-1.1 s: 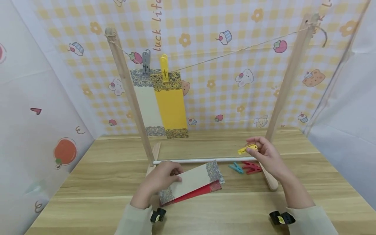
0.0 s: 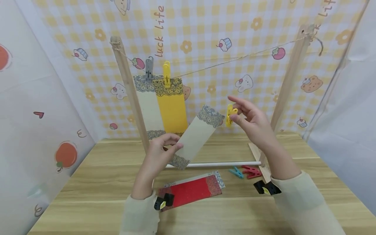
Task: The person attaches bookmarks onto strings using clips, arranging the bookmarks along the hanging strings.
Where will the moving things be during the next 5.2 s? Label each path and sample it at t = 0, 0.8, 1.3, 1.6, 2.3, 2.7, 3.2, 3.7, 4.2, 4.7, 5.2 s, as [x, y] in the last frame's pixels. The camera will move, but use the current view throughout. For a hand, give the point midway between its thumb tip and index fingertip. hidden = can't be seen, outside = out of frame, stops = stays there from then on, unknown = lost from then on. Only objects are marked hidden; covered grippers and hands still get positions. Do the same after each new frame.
cream bookmark with lace ends: [196, 136] [192, 117] [190, 114] [189, 113] [190, 113] [193, 114] [191, 113] [196, 110] stops
yellow clothespin: [230, 115] [208, 85] [197, 71] [195, 68] [193, 71] [193, 74] stops
left hand: [180, 145] [180, 129] [179, 125] [179, 126] [180, 126] [182, 127] [181, 127] [183, 130] [180, 141] [181, 158] [184, 176]
right hand: [228, 105] [205, 81] [195, 66] [191, 60] [186, 63] [184, 67] [189, 66] [202, 71] [215, 94] [236, 127] [247, 157]

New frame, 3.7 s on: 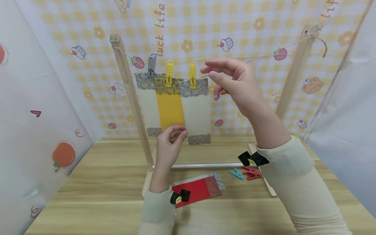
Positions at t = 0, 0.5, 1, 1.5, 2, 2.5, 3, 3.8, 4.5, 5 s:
left hand: [184, 131] [181, 142] [182, 160] [185, 178] [181, 188] [183, 196] [186, 198] [185, 198] [183, 196] [184, 192]
right hand: [205, 68] [218, 93] [239, 127] [248, 158] [249, 171] [250, 177] [251, 181] [249, 176] [248, 166] [248, 166]

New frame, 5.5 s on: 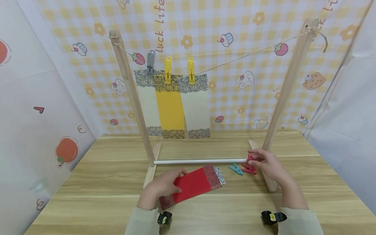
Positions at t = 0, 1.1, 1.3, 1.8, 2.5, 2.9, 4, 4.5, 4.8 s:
red bookmark: [190, 185] [189, 182] [191, 178] [196, 158] [200, 140] [204, 131] [208, 117] [208, 112] [210, 110]
red clothespin: [250, 159] [243, 156] [242, 153] [235, 134] [231, 104] [226, 88] [218, 64] [218, 70] [219, 71]
left hand: [183, 185] [180, 180] [181, 176] [183, 165] [185, 149] [189, 142] [198, 130] [197, 126] [201, 124]
right hand: [247, 159] [239, 152] [238, 149] [233, 131] [230, 102] [225, 85] [213, 55] [214, 63] [213, 65]

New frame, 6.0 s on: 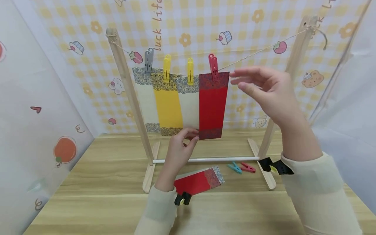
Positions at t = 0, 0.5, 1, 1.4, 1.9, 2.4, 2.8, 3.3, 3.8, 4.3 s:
left hand: [198, 136] [191, 151] [189, 165] [189, 177] [189, 182] [189, 186] [189, 189] [190, 189] [190, 190] [191, 186]
right hand: [235, 78] [241, 127] [247, 154] [245, 163] [243, 169] [246, 172] [248, 174] [248, 172] [246, 167] [246, 162]

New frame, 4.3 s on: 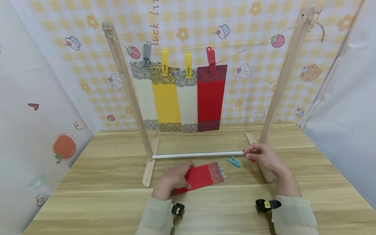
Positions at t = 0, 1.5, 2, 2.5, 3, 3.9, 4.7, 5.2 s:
red bookmark: [197, 178] [200, 183] [203, 178] [204, 159] [210, 148] [214, 124] [223, 106] [227, 100]
red clothespin: [249, 156] [247, 146] [247, 143] [243, 136] [242, 117] [242, 84] [242, 51] [240, 45]
left hand: [191, 180] [195, 181] [199, 174] [198, 157] [201, 148] [203, 129] [213, 113] [216, 107]
right hand: [244, 155] [245, 141] [245, 139] [241, 132] [241, 111] [242, 78] [242, 41] [240, 31]

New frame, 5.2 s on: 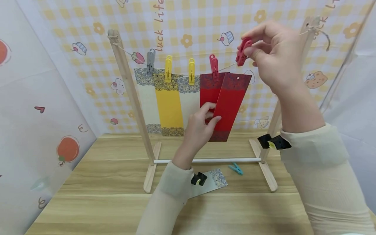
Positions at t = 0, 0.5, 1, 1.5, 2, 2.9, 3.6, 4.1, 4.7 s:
red clothespin: [243, 52] [243, 59] [241, 63] [239, 65] [236, 63] stops
left hand: [219, 114] [219, 111] [220, 111] [221, 112] [217, 121] [194, 160] [191, 172] [191, 182] [193, 188]
right hand: [243, 39] [242, 50] [238, 58] [235, 61] [240, 51] [243, 134] [235, 159] [232, 166] [233, 171]

